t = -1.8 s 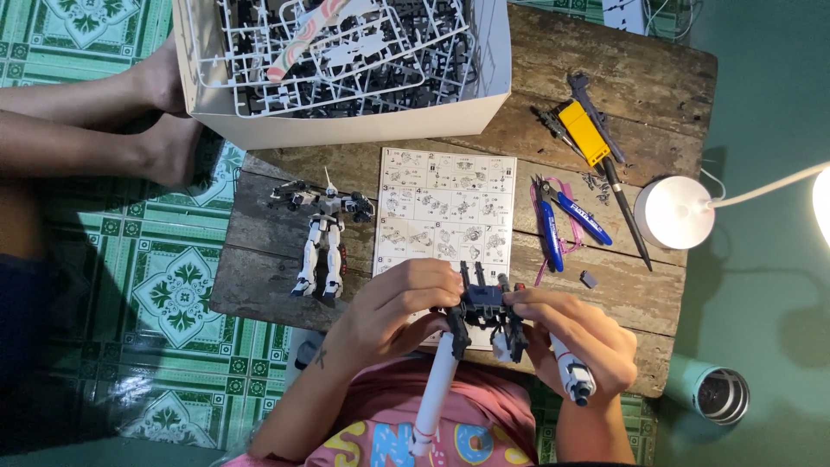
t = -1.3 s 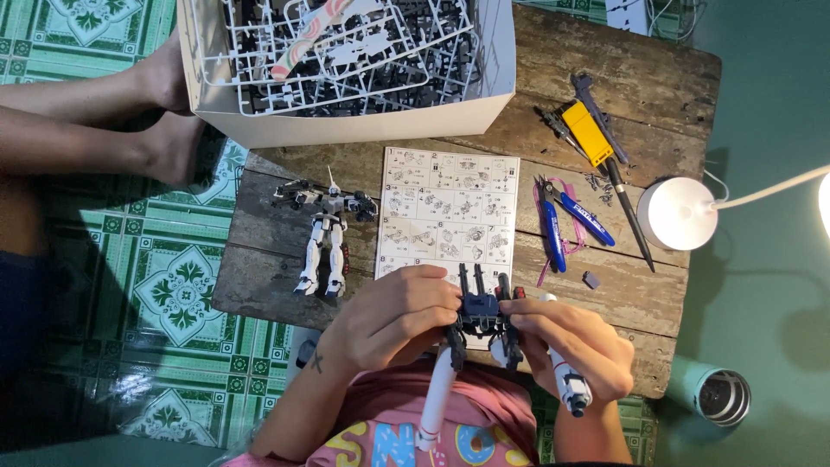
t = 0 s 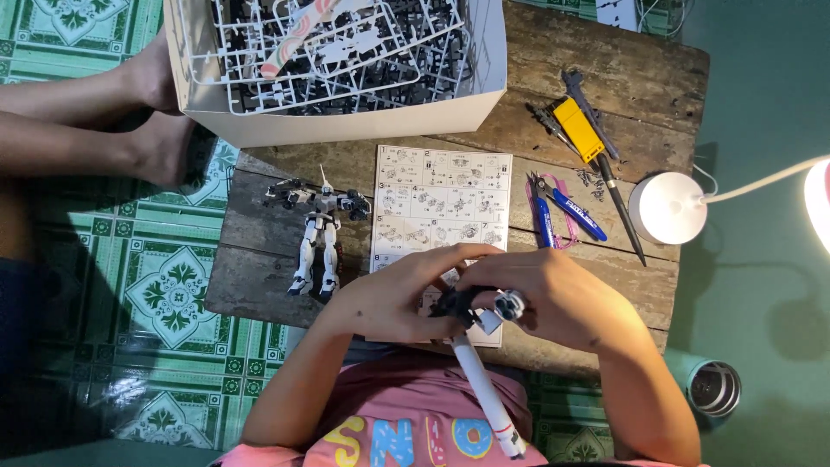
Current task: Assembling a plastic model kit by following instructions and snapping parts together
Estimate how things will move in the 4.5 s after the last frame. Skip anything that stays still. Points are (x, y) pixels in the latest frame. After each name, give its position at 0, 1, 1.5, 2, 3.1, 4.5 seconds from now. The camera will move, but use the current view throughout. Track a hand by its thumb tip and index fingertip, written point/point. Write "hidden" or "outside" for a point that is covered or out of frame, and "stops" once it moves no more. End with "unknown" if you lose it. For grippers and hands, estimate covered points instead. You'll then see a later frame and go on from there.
black model backpack assembly with a white tank: (456, 306) (437, 260) (431, 245) (425, 231) (445, 255) (445, 255)
long white cylindrical model tank: (501, 310) (698, 321) (716, 437) (622, 411) (552, 350) (515, 343)
left hand: (466, 325)/(503, 247) (430, 283)/(427, 271) (426, 268)/(425, 260) (439, 266)/(436, 248) (456, 289)/(471, 275) (447, 287)/(459, 268)
right hand: (474, 296)/(457, 283) (656, 327)/(647, 267) (671, 416)/(682, 386) (553, 384)/(600, 372) (513, 344)/(558, 334) (495, 349)/(545, 345)

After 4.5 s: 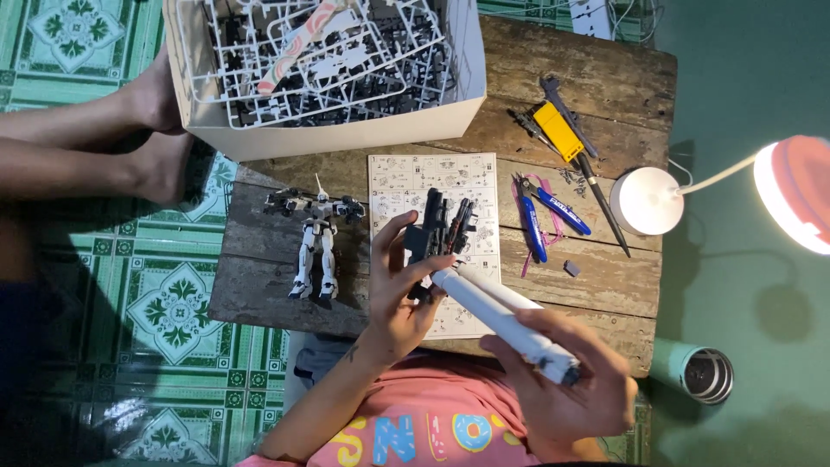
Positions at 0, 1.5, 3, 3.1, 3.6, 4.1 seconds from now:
black model backpack assembly with a white tank: (436, 246) (421, 264) (435, 268) (435, 266) (457, 258) (474, 267)
long white cylindrical model tank: (506, 324) (519, 347) (540, 336) (543, 325) (556, 326) (557, 312)
left hand: (439, 277)/(450, 259) (444, 294)/(446, 285) (464, 293)/(463, 288) (466, 290)/(464, 280) (441, 327)/(399, 243) (449, 296)/(446, 260)
right hand: (487, 332)/(534, 325) (484, 346)/(556, 348) (530, 340)/(574, 335) (533, 331)/(574, 325) (543, 342)/(588, 336) (555, 321)/(582, 311)

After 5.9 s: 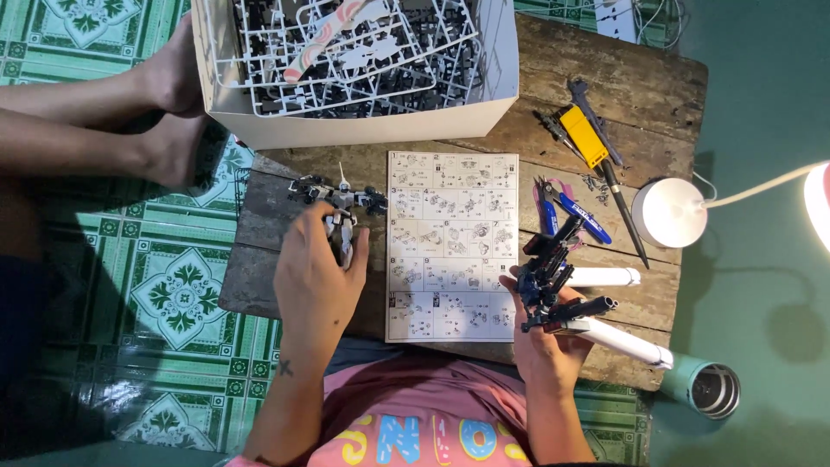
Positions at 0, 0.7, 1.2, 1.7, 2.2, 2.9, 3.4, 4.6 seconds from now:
black model backpack assembly with a white tank: (550, 282) (545, 277) (543, 274) (539, 274) (524, 288) (524, 323) (520, 337) (521, 350)
long white cylindrical model tank: (620, 341) (618, 336) (616, 331) (610, 326) (604, 359) (580, 393) stops
white and black robot model figure: (340, 218) (339, 216) (337, 217) (348, 220) (447, 295) (459, 311) (467, 324) (470, 331)
left hand: (365, 231)/(330, 210) (361, 234)/(339, 209) (365, 247)/(344, 203) (356, 242)/(345, 212) (452, 326)/(453, 264) (459, 323)/(458, 297) (447, 321)/(461, 311) (470, 345)/(464, 315)
right hand: (535, 330)/(554, 289) (533, 322)/(550, 285) (529, 316)/(547, 285) (532, 321)/(538, 280) (504, 338)/(537, 300) (494, 340)/(521, 321) (525, 331)/(500, 299) (528, 366)/(511, 365)

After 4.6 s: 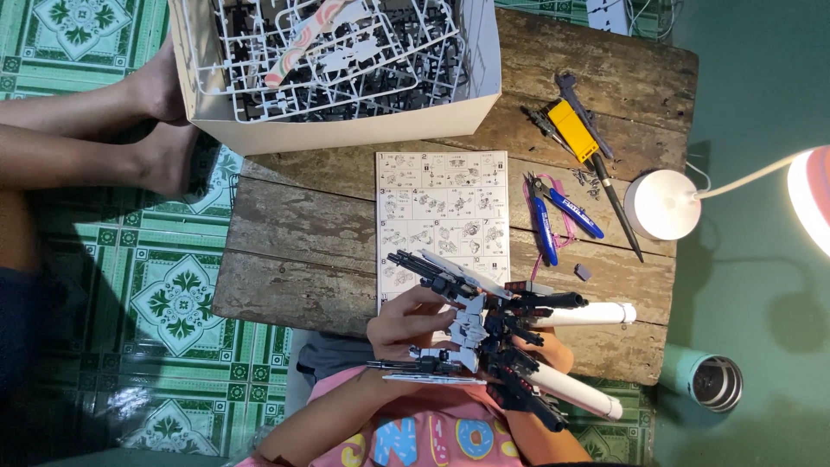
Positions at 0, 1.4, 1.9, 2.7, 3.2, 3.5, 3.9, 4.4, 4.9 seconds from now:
black model backpack assembly with a white tank: (514, 348) (516, 292) (544, 276) (465, 243) stops
long white cylindrical model tank: (573, 390) (585, 360) (610, 352) (539, 289) (524, 318) (536, 322) stops
white and black robot model figure: (458, 331) (415, 278) (431, 281) (396, 266) (395, 272) (388, 271) (421, 291) (455, 317) (448, 301)
left hand: (460, 344)/(452, 315) (440, 286)/(420, 228) (453, 295)/(450, 253) (413, 283)/(415, 242) (403, 293)/(403, 261) (395, 295)/(392, 265) (432, 319)/(431, 286) (462, 348)/(460, 307) (454, 324)/(450, 283)
right hand: (523, 363)/(506, 363) (500, 330)/(515, 300) (513, 318)/(540, 284) (484, 284)/(479, 246) (489, 303)/(493, 262) (608, 371)/(534, 304) (637, 407)/(641, 381) (497, 336)/(501, 323) (479, 342)/(495, 267)

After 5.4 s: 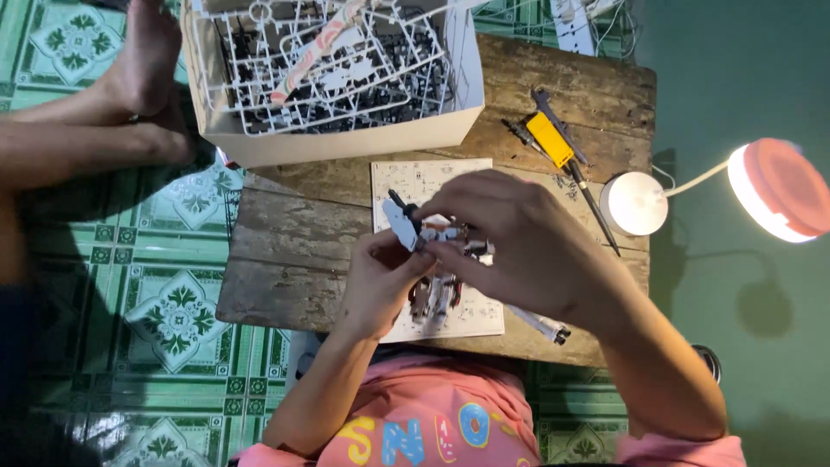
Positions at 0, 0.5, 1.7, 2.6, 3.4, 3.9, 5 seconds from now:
white and black robot model figure: (433, 253) (392, 251) (324, 252) (329, 249) (337, 237) (341, 245) (355, 241)
small dark gray plastic part: hidden hidden (568, 267) (560, 286) (541, 280) stops
small white plastic model part: hidden hidden hidden hidden (400, 318) hidden (432, 283)
left hand: (436, 253)/(436, 252) (400, 269)/(386, 254) (329, 269)/(325, 225) (323, 265)/(309, 252) (334, 257)/(322, 206) (338, 270)/(324, 235) (360, 264)/(336, 242)
right hand: (426, 245)/(420, 218) (387, 254)/(359, 224) (572, 273)/(584, 268) (567, 288)/(568, 291) (420, 306)/(415, 283) (410, 307)/(401, 280) (443, 296)/(433, 282)

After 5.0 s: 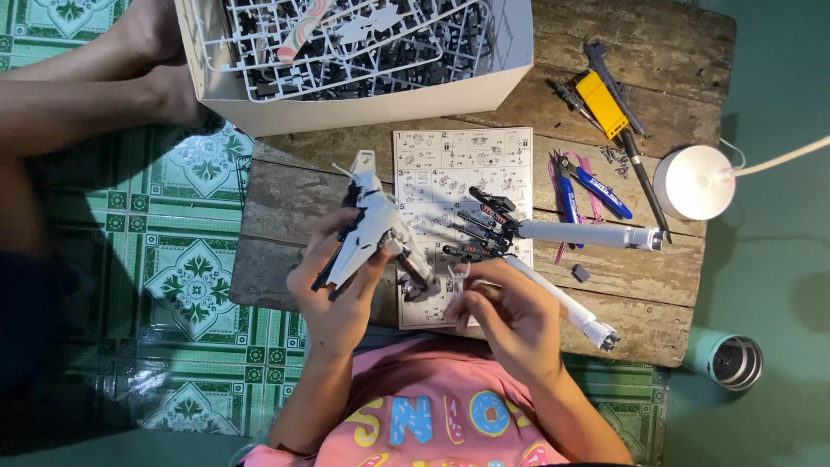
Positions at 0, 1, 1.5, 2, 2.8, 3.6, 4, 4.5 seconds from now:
white and black robot model figure: (373, 231) (425, 246) (456, 243) (474, 244) (434, 240) (426, 250) (426, 253) (430, 262)
small white plastic model part: (458, 276) (455, 317) (485, 302) (511, 289) (510, 284) (521, 305) (528, 342) (522, 312)
left hand: (379, 255)/(352, 234) (414, 269)/(404, 245) (419, 304)/(446, 276) (408, 296)/(410, 220) (425, 272)/(429, 260) (436, 282)/(454, 250) (440, 281)/(444, 248) (444, 291)/(421, 239)
right hand: (470, 292)/(459, 275) (466, 316)/(456, 312) (496, 306)/(480, 293) (510, 296)/(502, 296) (507, 290)/(494, 285) (512, 315)/(507, 305) (511, 338)/(519, 322) (515, 311)/(521, 305)

